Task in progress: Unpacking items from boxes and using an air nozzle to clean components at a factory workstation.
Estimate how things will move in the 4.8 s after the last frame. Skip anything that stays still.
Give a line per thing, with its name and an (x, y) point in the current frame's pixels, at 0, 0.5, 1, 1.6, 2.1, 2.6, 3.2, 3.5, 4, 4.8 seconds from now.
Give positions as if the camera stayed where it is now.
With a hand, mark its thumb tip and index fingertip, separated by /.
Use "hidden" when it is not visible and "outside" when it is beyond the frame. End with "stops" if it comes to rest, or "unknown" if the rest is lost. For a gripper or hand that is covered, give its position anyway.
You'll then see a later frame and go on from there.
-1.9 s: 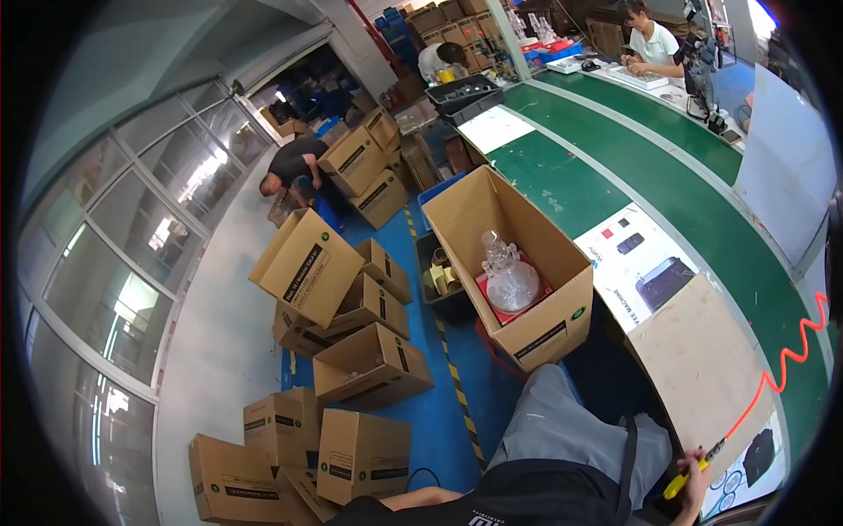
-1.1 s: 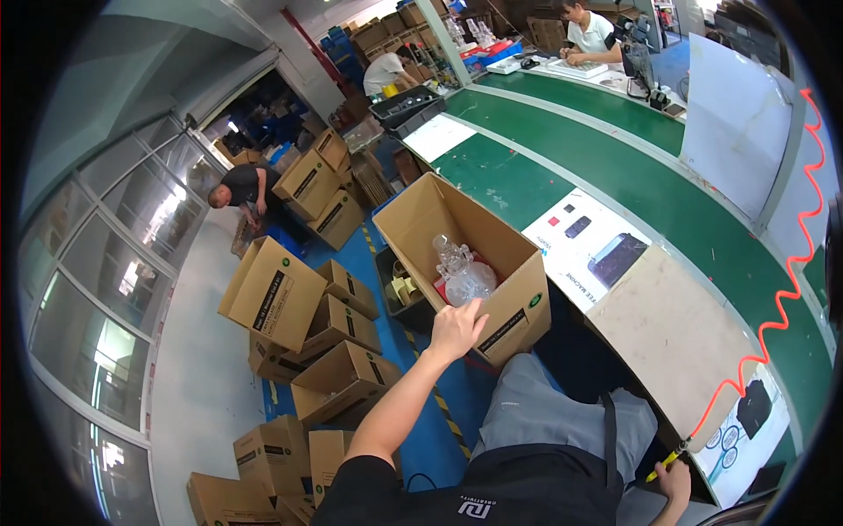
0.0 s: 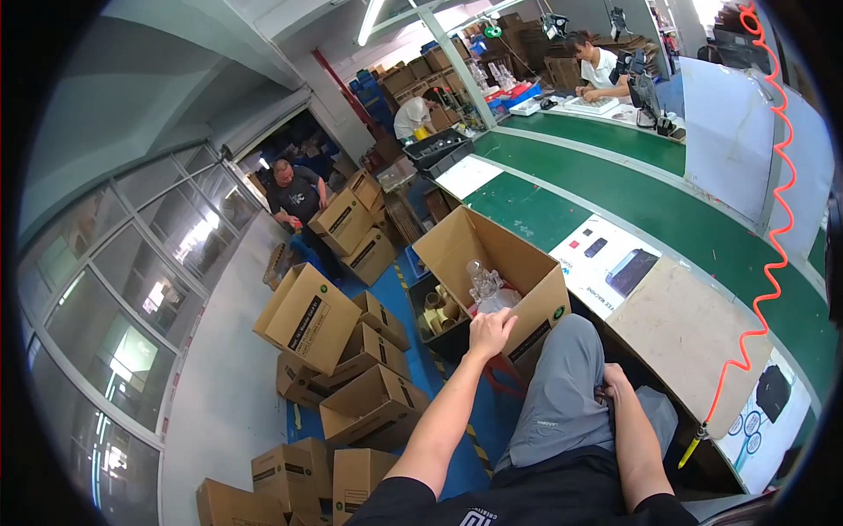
right hand: (595, 362)/(592, 368) (611, 375)/(611, 377) (625, 373)/(629, 375) (636, 394)/(649, 375) (672, 387)/(657, 388) (663, 380)/(661, 387) (639, 396)/(634, 398) (645, 423)/(640, 424) (667, 429)/(667, 425) (589, 420)/(592, 415)

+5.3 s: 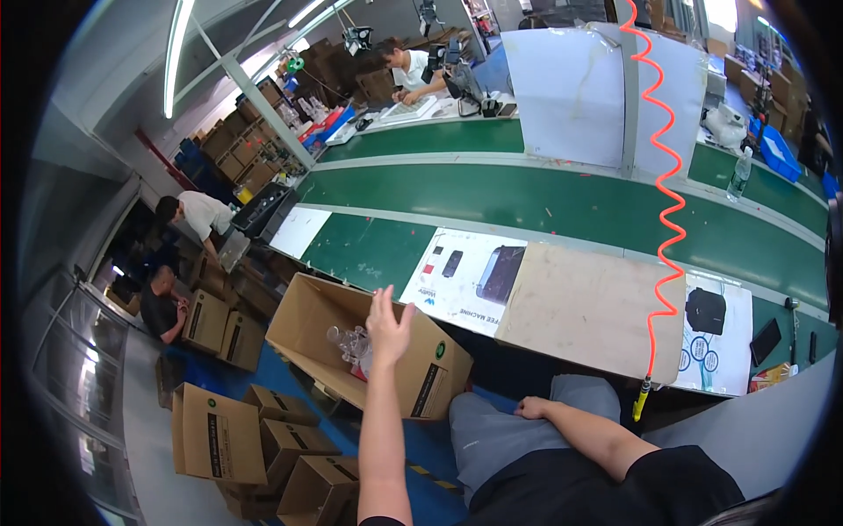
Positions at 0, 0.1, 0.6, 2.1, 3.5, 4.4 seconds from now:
tea bottle with yellow and red label: (772, 377) (772, 377) (772, 377) (772, 377) (588, 416) (566, 463)
white bottle cap: (793, 370) (793, 370) (793, 370) (793, 370) (610, 408) (581, 450)
left hand: (408, 308)/(389, 291) (425, 307)/(405, 290) (412, 313)/(391, 308) (405, 328)/(396, 312) (600, 427)/(574, 387) (514, 500)/(576, 448)
right hand: (507, 411)/(510, 410) (509, 413)/(513, 412) (513, 403)/(515, 405) (742, 326)/(747, 321) (589, 402)/(614, 394) (571, 479)/(560, 449)

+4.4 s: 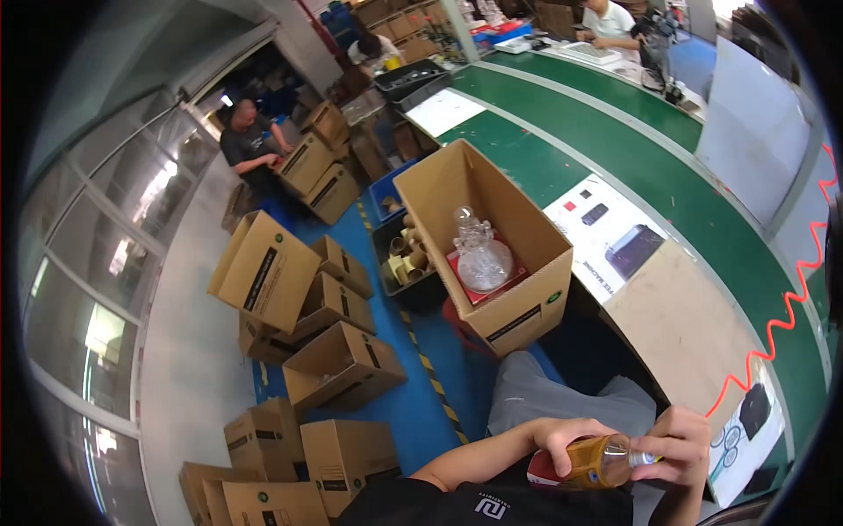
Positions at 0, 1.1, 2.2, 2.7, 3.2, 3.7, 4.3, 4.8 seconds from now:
tea bottle with yellow and red label: (587, 463) (538, 426) (478, 368) (457, 352) (444, 342) (542, 412) (574, 401) (573, 404)
white bottle cap: (645, 459) hidden (574, 362) (568, 360) (569, 359) (569, 357) (604, 390) (600, 400)
left hand: (560, 478)/(625, 454) (487, 493)/(575, 411) (542, 434)/outside unknown
right hand: (622, 482)/(633, 448) (567, 340)/(558, 339) (579, 348)/(569, 348) (573, 348)/(566, 348) (570, 351)/(564, 344) (562, 359)/(562, 350) (600, 398)/(602, 382) (601, 410)/(600, 394)

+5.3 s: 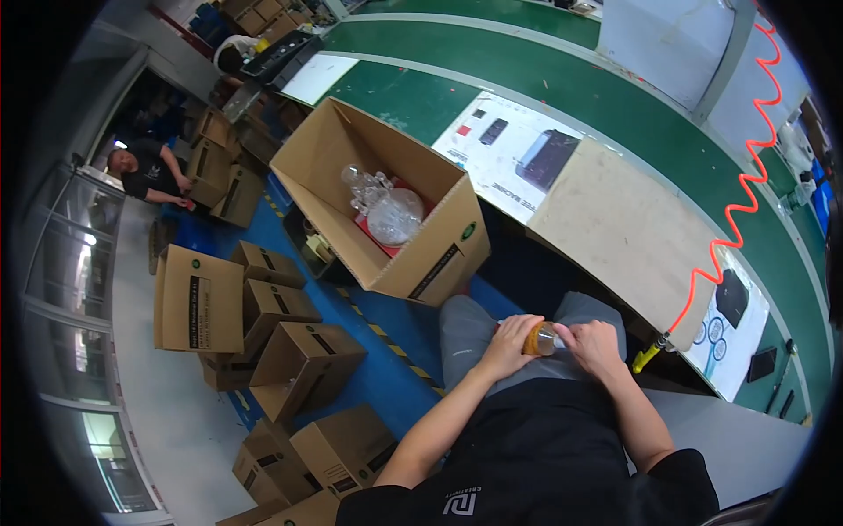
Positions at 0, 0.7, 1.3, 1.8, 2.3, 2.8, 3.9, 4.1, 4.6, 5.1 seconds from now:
tea bottle with yellow and red label: (540, 339) (538, 335) (545, 338) (541, 335) (551, 335) (769, 330) (760, 394) (767, 395) stops
white bottle cap: (560, 341) (558, 332) (566, 334) (561, 334) (577, 331) (789, 330) hidden hidden (786, 402) (786, 402)
left hand: (538, 351)/(540, 315) (537, 349)/(538, 311) (544, 352)/(549, 314) (538, 348)/(542, 312) (550, 350)/(553, 311) (392, 223)/(385, 194) (339, 187)/(329, 177) (322, 195)/(305, 188) (345, 215)/(332, 211) (349, 216)/(338, 224)
right hand: (562, 338)/(571, 325) (557, 341)/(564, 326) (560, 327)/(569, 323) (554, 325)/(560, 322) (563, 327)/(572, 322) (788, 313)/(787, 324) (783, 380)/(782, 384) (791, 340)/(790, 342) (674, 283)/(694, 271) (672, 287)/(689, 275)

